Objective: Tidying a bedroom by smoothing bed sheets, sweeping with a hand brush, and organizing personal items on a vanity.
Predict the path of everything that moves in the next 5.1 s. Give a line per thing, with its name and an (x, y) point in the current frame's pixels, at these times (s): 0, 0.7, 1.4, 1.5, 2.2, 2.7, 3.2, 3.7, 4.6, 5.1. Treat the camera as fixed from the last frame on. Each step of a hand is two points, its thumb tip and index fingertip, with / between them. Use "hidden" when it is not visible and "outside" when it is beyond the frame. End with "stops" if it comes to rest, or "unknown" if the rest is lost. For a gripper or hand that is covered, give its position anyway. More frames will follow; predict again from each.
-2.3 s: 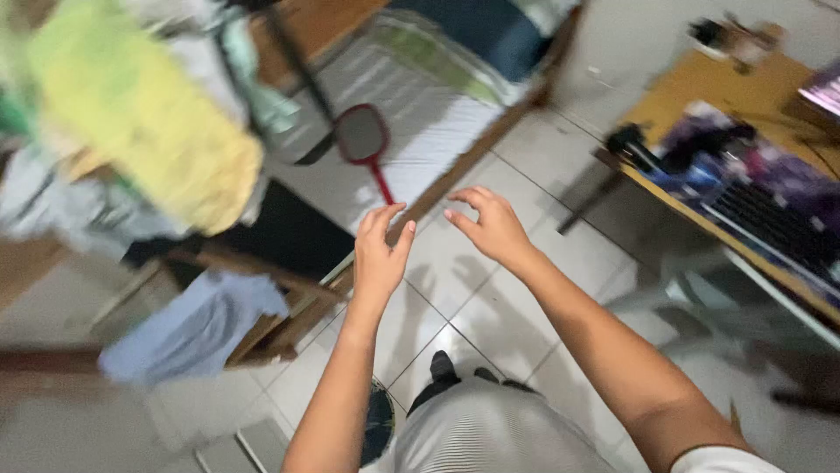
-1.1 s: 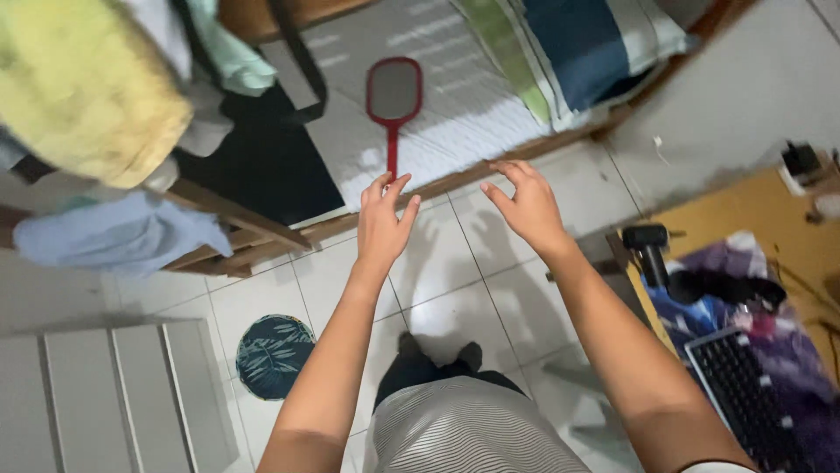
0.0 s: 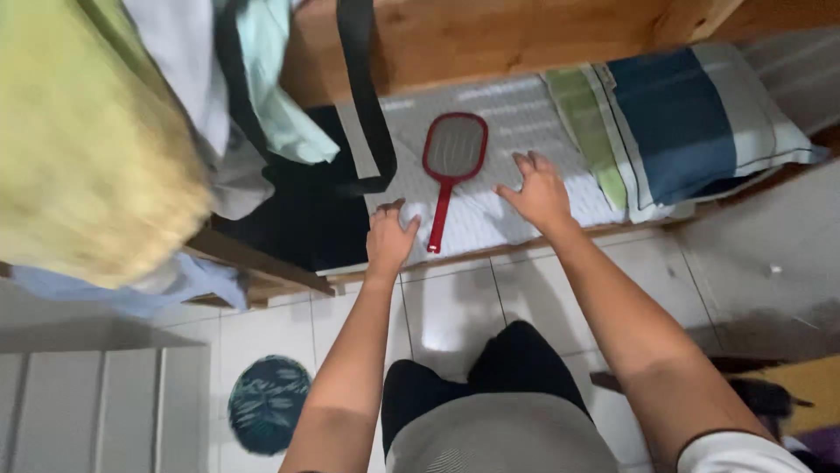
red electric fly swatter: (454, 160) (454, 160) (469, 160) (472, 156) (467, 156) (467, 156) (467, 156) (467, 156) (467, 156) (463, 144)
white patterned bed sheet: (499, 171) (486, 177) (482, 187) (485, 183) (469, 177) (453, 190) stops
left hand: (419, 214)/(401, 208) (411, 231)/(380, 224) (372, 241)/(371, 243) (371, 243)/(370, 247) (384, 267)/(385, 270) (371, 271)/(371, 271) (359, 239)/(356, 239) (414, 261)/(398, 232) (435, 223)/(433, 208) (430, 234)/(427, 214)
right hand: (495, 189)/(514, 157) (460, 206)/(474, 183) (460, 215)/(475, 206) (477, 211)/(489, 203) (417, 262)/(419, 255) (409, 258)/(410, 253) (412, 233)/(416, 218) (434, 228)/(438, 209) (429, 236)/(436, 215) (476, 202)/(480, 192)

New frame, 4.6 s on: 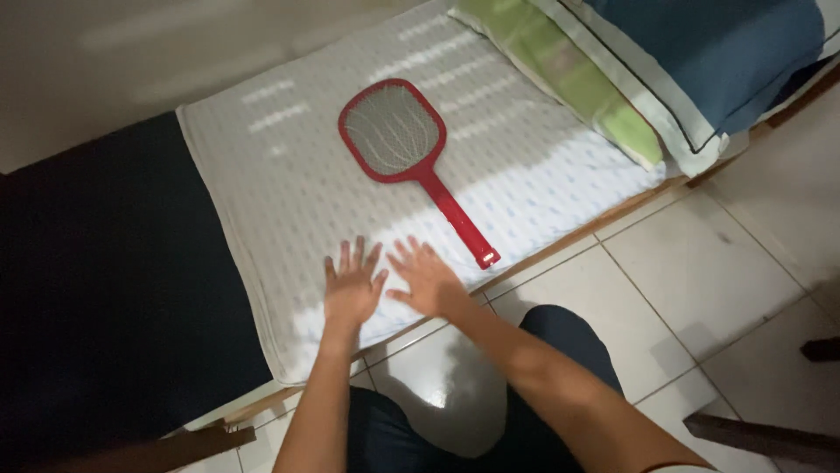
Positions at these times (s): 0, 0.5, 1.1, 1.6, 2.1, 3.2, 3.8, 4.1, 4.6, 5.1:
red electric fly swatter: (402, 146) (397, 141) (430, 124) (430, 124) (430, 124) (430, 124) (418, 125) (376, 137) (243, 180) (243, 180)
white patterned bed sheet: (407, 191) (407, 191) (407, 191) (402, 199) (434, 184) (451, 99) stops
left hand: (388, 270)/(379, 247) (386, 290)/(373, 259) (339, 291)/(316, 270) (317, 351)/(306, 356) (312, 366)/(300, 372) (472, 171)/(450, 153) (517, 164)/(468, 140) (446, 184)/(418, 157) (365, 191)/(335, 170) (540, 98)/(518, 79)
right hand: (383, 296)/(386, 257) (443, 219)/(445, 202) (393, 234)/(411, 204) (310, 304)/(311, 288) (409, 224)/(415, 196) (489, 144)/(486, 131) (578, 130)/(597, 119) (533, 150)/(548, 133) (510, 140)/(523, 123) (588, 74)/(612, 51)

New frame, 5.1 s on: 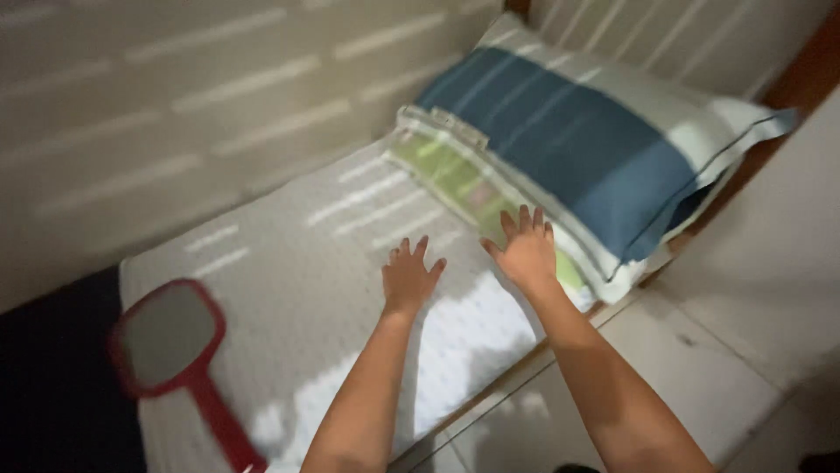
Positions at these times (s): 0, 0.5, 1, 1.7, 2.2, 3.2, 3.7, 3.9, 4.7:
white patterned bed sheet: (341, 315) (341, 315) (341, 315) (341, 315) (341, 315) (341, 315) (341, 315) (341, 315) (398, 260)
blue and white striped pillow: (584, 151) (584, 151) (599, 136) (586, 153) (583, 156) (574, 163) (563, 147) (561, 151) (521, 162)
green pillow: (466, 191) (466, 191) (466, 191) (515, 203) (465, 171) (462, 188) (462, 196) stops
left hand: (444, 261)/(424, 240) (547, 176)/(525, 169) (533, 153)/(522, 157) (504, 152)/(497, 161) (534, 152)/(514, 117) (507, 157)/(472, 180) (510, 143)/(491, 125) (517, 150)/(498, 134) (612, 292)/(629, 271)
right hand: (482, 240)/(504, 215) (576, 199)/(611, 147) (594, 205)/(606, 167) (629, 190)/(678, 205) (571, 166)/(617, 129) (640, 178)/(711, 195) (599, 171)/(656, 155) (670, 182)/(670, 175) (653, 251)/(667, 246)

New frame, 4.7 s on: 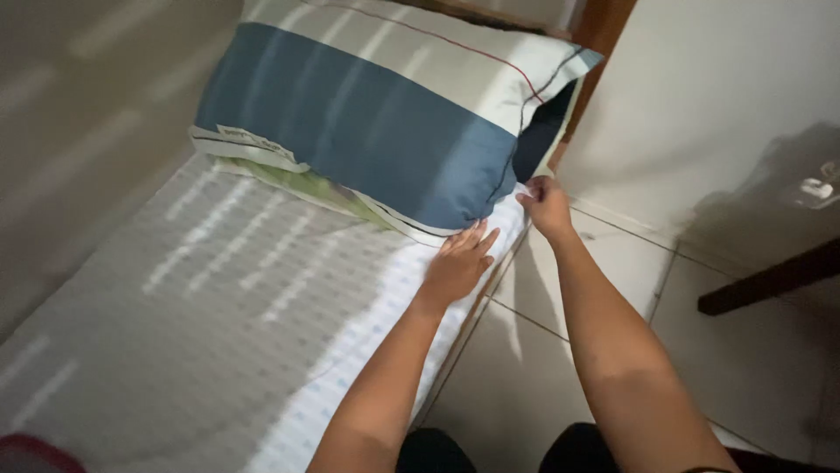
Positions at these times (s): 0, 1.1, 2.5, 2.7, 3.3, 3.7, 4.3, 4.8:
white patterned bed sheet: (243, 328) (200, 424) outside outside outside stops
left hand: (492, 260)/(500, 232) outside outside outside outside unknown
right hand: (518, 196)/(528, 185) outside/(157, 471) outside outside outside outside unknown

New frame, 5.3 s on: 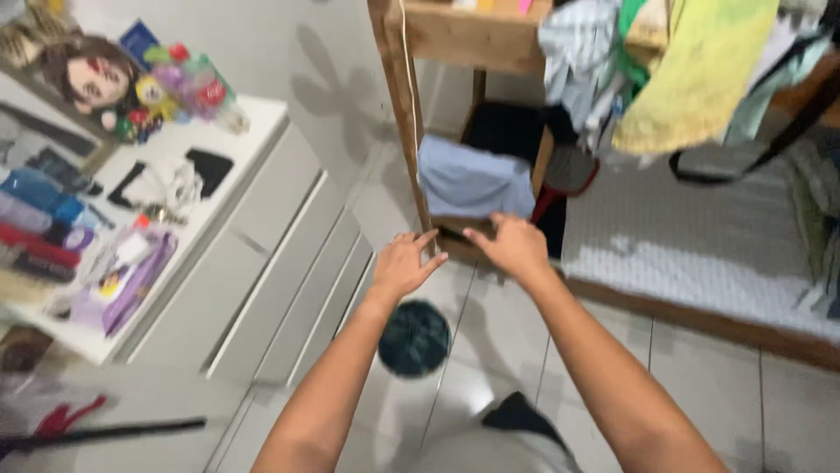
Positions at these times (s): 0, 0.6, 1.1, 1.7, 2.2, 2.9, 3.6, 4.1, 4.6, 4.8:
hand brush with pink handle: hidden outside outside outside outside (512, 50) (629, 312) (636, 258) (622, 258) (612, 266)
left hand: (445, 253)/(437, 234) (461, 52)/(450, 24) outside outside outside (511, 115)/(511, 102) (581, 328)/(579, 316) (597, 276)/(588, 265) (610, 277)/(588, 264) (603, 283)/(583, 272)
right hand: (465, 231)/(489, 224) (486, 14)/(512, 3) outside outside outside (519, 125)/(518, 121) (628, 362)/(626, 354) (642, 292)/(639, 298) (636, 279)/(637, 283) (626, 289)/(626, 288)

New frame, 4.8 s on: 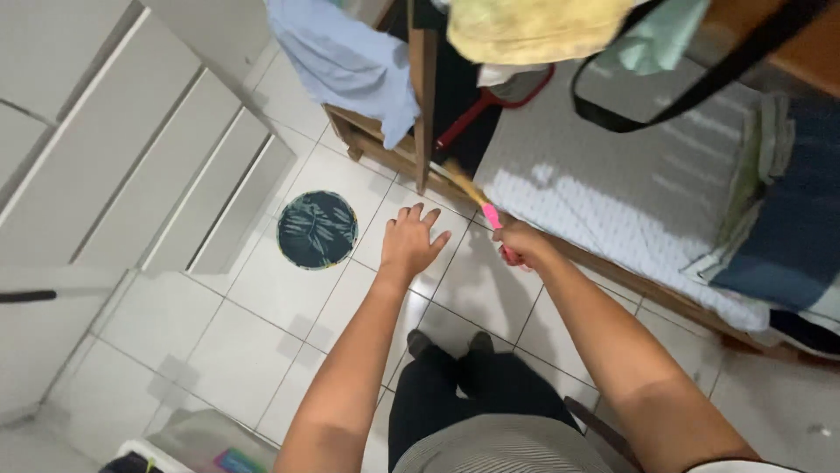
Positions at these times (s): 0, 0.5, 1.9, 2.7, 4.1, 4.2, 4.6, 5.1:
red electric fly swatter: (505, 92) (505, 92) (505, 92) (505, 92) (505, 92) (505, 92) (512, 77) (524, 88)
hand brush with pink handle: (487, 208) (481, 153) (483, 80) (432, 93) (470, 78) (454, 94) (468, 83) (491, 72)
left hand: (448, 233)/(438, 214) (445, 202)/(435, 189) (470, 145)/(460, 127) (468, 152)/(461, 137) (461, 139)/(455, 122) (466, 137)/(458, 120) (450, 144)/(446, 139) (474, 142)/(467, 132)
right hand: (493, 237)/(499, 234) (478, 190)/(485, 184) (477, 119)/(481, 107) (463, 107)/(463, 105) (488, 98)/(491, 95) (479, 109)/(478, 104) (496, 98)/(492, 92) (500, 98)/(504, 93)

